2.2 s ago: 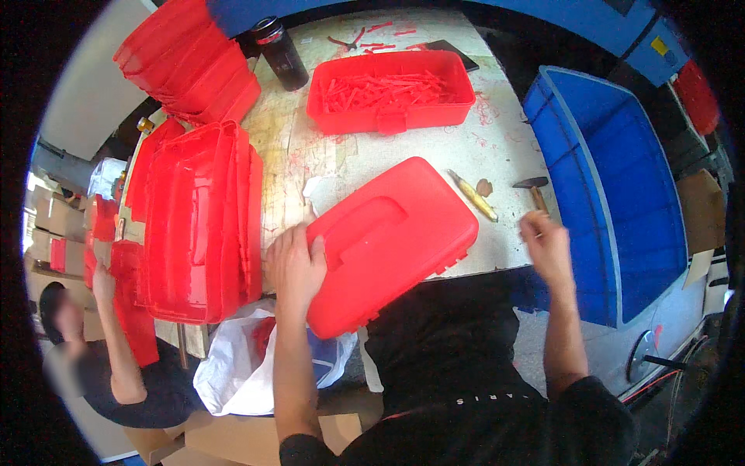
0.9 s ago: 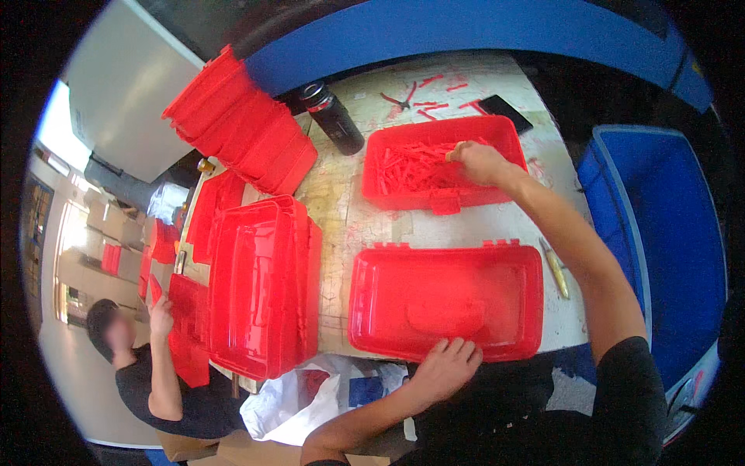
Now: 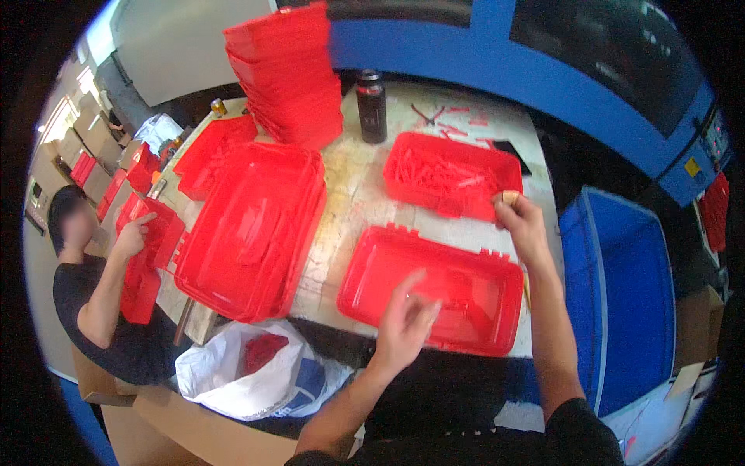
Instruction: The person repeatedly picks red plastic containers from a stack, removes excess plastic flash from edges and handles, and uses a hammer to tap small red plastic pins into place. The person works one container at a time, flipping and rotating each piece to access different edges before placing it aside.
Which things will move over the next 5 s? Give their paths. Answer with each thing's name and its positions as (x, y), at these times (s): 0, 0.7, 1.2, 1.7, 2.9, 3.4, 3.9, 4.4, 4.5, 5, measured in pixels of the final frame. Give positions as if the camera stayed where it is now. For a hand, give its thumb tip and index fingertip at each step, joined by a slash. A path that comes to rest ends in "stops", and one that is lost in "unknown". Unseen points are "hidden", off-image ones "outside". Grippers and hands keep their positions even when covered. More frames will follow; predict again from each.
red plastic toolbox lid: (431, 291) (433, 299) (412, 341) (422, 345) (432, 342) (433, 342) (433, 347) (432, 349) (431, 348) (431, 342)
small red plastic pin: (498, 200) (542, 348) (498, 288) (456, 267) (454, 270) (453, 271) hidden hidden hidden hidden
left hand: (436, 307)/(424, 274) (496, 271)/(503, 255) (387, 269)/(373, 257) (437, 284)/(432, 267) (448, 279)/(434, 267) (441, 275)/(433, 269) (438, 272)/(432, 268) (437, 267)/(432, 263) (436, 267)/(431, 261) (435, 262)/(428, 257)
right hand: (498, 206)/(495, 207) (544, 351)/(536, 353) (504, 295)/(497, 292) (465, 278)/(472, 271) (464, 276)/(470, 274) (457, 276)/(465, 278) (461, 274)/(465, 275) (454, 272)/(456, 275) (454, 272)/(457, 275) (450, 263)/(453, 266)

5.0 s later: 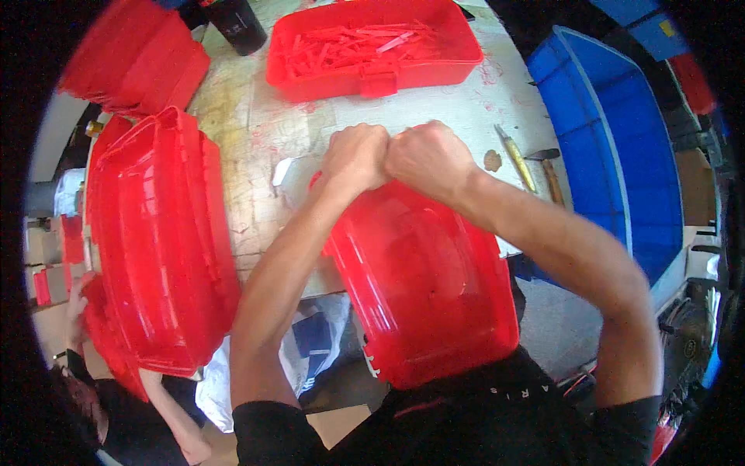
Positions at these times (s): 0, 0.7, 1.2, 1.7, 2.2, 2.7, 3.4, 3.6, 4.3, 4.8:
red plastic toolbox lid: (419, 270) (415, 266) (415, 265) (418, 259) (378, 260) (467, 203) (483, 187) (376, 141) (399, 144) (397, 171)
small red plastic pin: hidden hidden hidden hidden (471, 278) (475, 278) (456, 272) (455, 272) (445, 271) (442, 281)
left hand: (384, 162)/(372, 158) (389, 162)/(378, 156) (384, 172)/(370, 165) (318, 355)/(287, 326) (282, 278)/(296, 91) (673, 197)/(659, 157) (713, 247)/(657, 106) (426, 311)/(419, 313) (435, 266)/(446, 274) (429, 278)/(439, 280)
right hand: (405, 159)/(410, 160) (402, 161)/(423, 162) (417, 166)/(419, 158) (465, 150)/(473, 146) (474, 277)/(473, 283) (474, 270)/(470, 284) (454, 268)/(447, 282) (451, 268)/(443, 283) (508, 228)/(520, 207) (511, 247)/(513, 233)

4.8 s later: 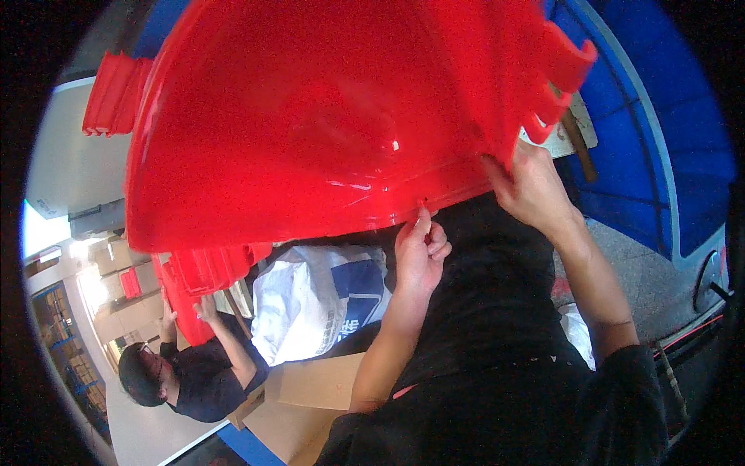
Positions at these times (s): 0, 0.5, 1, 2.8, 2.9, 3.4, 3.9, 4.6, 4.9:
red plastic toolbox lid: (343, 111) (342, 117) (351, 107) (366, 158) (371, 160) (405, 144) (407, 182) (378, 199) (378, 199)
small red plastic pin: (423, 207) (424, 206) (421, 205) (338, 264) (335, 269) (325, 295) (314, 327) stops
small red plastic pin: hidden hidden hidden hidden hidden outside (343, 20) (404, 88) (426, 137)
hammer with wooden handle: (577, 140) (577, 140) hidden (548, 81) hidden hidden hidden (562, 101) (562, 101)
left hand: (419, 208)/(435, 210) (421, 208)/(435, 207) (428, 205)/(429, 203) (353, 252)/(380, 255) (375, 266)/(411, 295) (302, 118)/(291, 110) (342, 99)/(338, 76) (351, 98)/(380, 89) (407, 145)/(416, 119)
right hand: (485, 161)/(484, 144) (495, 164)/(484, 121) (509, 178)/(502, 121) (564, 108)/(568, 85) (487, 24)/(478, 13) outside (351, 20)/(353, 37) (394, 95)/(398, 82) (454, 155)/(444, 161)

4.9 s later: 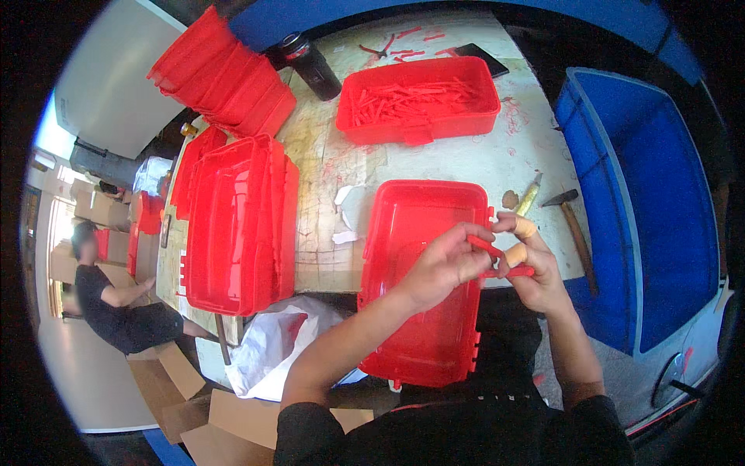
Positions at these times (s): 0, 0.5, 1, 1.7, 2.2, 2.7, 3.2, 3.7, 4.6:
red plastic toolbox lid: (424, 283) (424, 283) (425, 283) (404, 292) (392, 206) (427, 213) (432, 215) (400, 198) (370, 194)
small red plastic pin: (397, 383) (397, 383) (368, 370) (300, 298) (289, 256) (345, 354) (341, 359) (297, 286) (264, 298)
small red plastic pin: (494, 252) (469, 261) (464, 176) (518, 281) (486, 299) (475, 297) (471, 296) (467, 300) (455, 290)
left hand: (482, 254)/(490, 236) (453, 250)/(458, 236) (427, 187)/(434, 180) (387, 354)/(395, 338) (385, 287)/(353, 266) (386, 284)/(351, 265) (386, 313)/(362, 295) (463, 290)/(474, 302) (456, 294)/(457, 295)
right hand: (505, 269)/(502, 273) (483, 276)/(484, 256) (473, 189)/(480, 182) (502, 301)/(506, 285) (490, 310)/(487, 317) (478, 303)/(472, 314) (472, 303)/(463, 317) (468, 309)/(466, 332) (505, 301)/(509, 269)

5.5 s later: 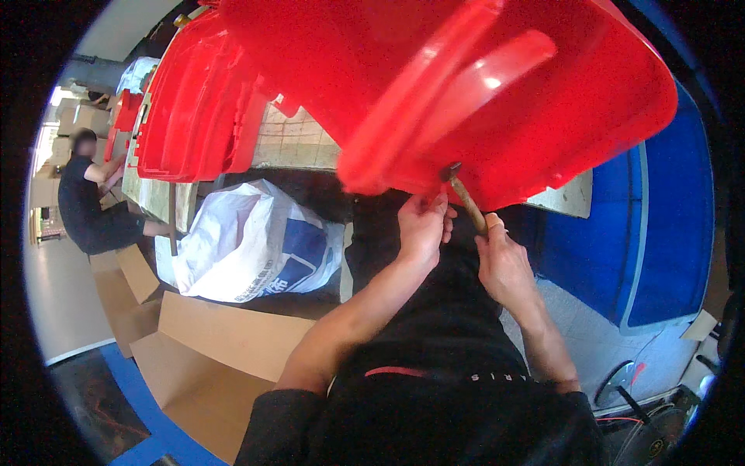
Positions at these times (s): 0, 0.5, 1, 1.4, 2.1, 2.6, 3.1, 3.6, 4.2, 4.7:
red plastic toolbox lid: (454, 87) (449, 92) (384, 122) (395, 112) (392, 111) (375, 108) (379, 128) (387, 138) (414, 152) (405, 142)
small red plastic pin: (425, 105) (454, 127) (319, 21) (340, 20) (349, 16) (348, 15) hidden hidden hidden hidden
small red plastic pin: (442, 192) (441, 223) (429, 234) (387, 182) (417, 195) (417, 179) (407, 199) (399, 217) (434, 214) (459, 209)
hammer with wooden handle: (470, 204) (545, 245) (572, 163) (572, 181) stops
yellow-handled trimming knife: (539, 108) (539, 108) (539, 108) (539, 108) (534, 117) (470, 198) (485, 144) (524, 200) (500, 163) (496, 129)
left hand: (442, 190)/(444, 196) (435, 190)/(443, 199) (415, 215)/(439, 219) (420, 181)/(420, 222) (373, 187)/(408, 190) (416, 189)/(434, 170) (435, 111)/(439, 103) (414, 94)/(413, 90) (441, 115)/(434, 102) (467, 118)/(448, 108)
right hand: (480, 241)/(489, 219) (526, 293)/(534, 259) (574, 192)/(585, 174) (524, 177)/(523, 160) (523, 150)/(530, 136) (440, 212)/(447, 202) (467, 162)/(476, 141) (509, 216)/(497, 209) (484, 172)/(474, 176) (487, 142)/(478, 161)

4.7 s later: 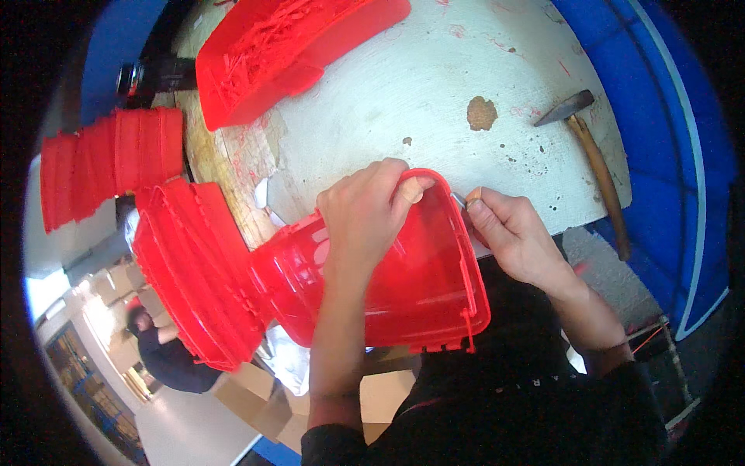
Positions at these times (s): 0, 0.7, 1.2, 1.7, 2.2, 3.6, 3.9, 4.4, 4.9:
red plastic toolbox lid: (378, 268) (374, 268) (372, 265) (379, 263) (382, 261) (390, 273) (389, 285) (376, 226) (387, 236)
small red plastic pin: hidden hidden hidden (275, 316) (274, 314) (382, 386) (370, 393) (473, 325) (247, 271)
small red plastic pin: (468, 312) (475, 321) (486, 309) (499, 305) (505, 302) hidden hidden hidden hidden
yellow-handled trimming knife: (468, 206) (497, 257) (487, 216) (489, 172) (513, 228) (415, 168) (316, 175) (539, 178) (536, 237)
left hand: (429, 179)/(401, 174) (427, 166)/(399, 165) (426, 156)/(400, 159) (434, 152)/(414, 147) (427, 148)/(414, 143) (316, 178)/(314, 164) (328, 198)/(332, 148) (278, 227)/(251, 193) (450, 179)/(419, 140)
right hand: (468, 204)/(469, 226) (499, 257)/(499, 270) (496, 220)/(504, 218) (489, 172)/(511, 180) (514, 228)/(533, 236) (431, 170)/(436, 155) (317, 193)/(330, 175) (538, 186)/(531, 177) (541, 231)/(526, 249)

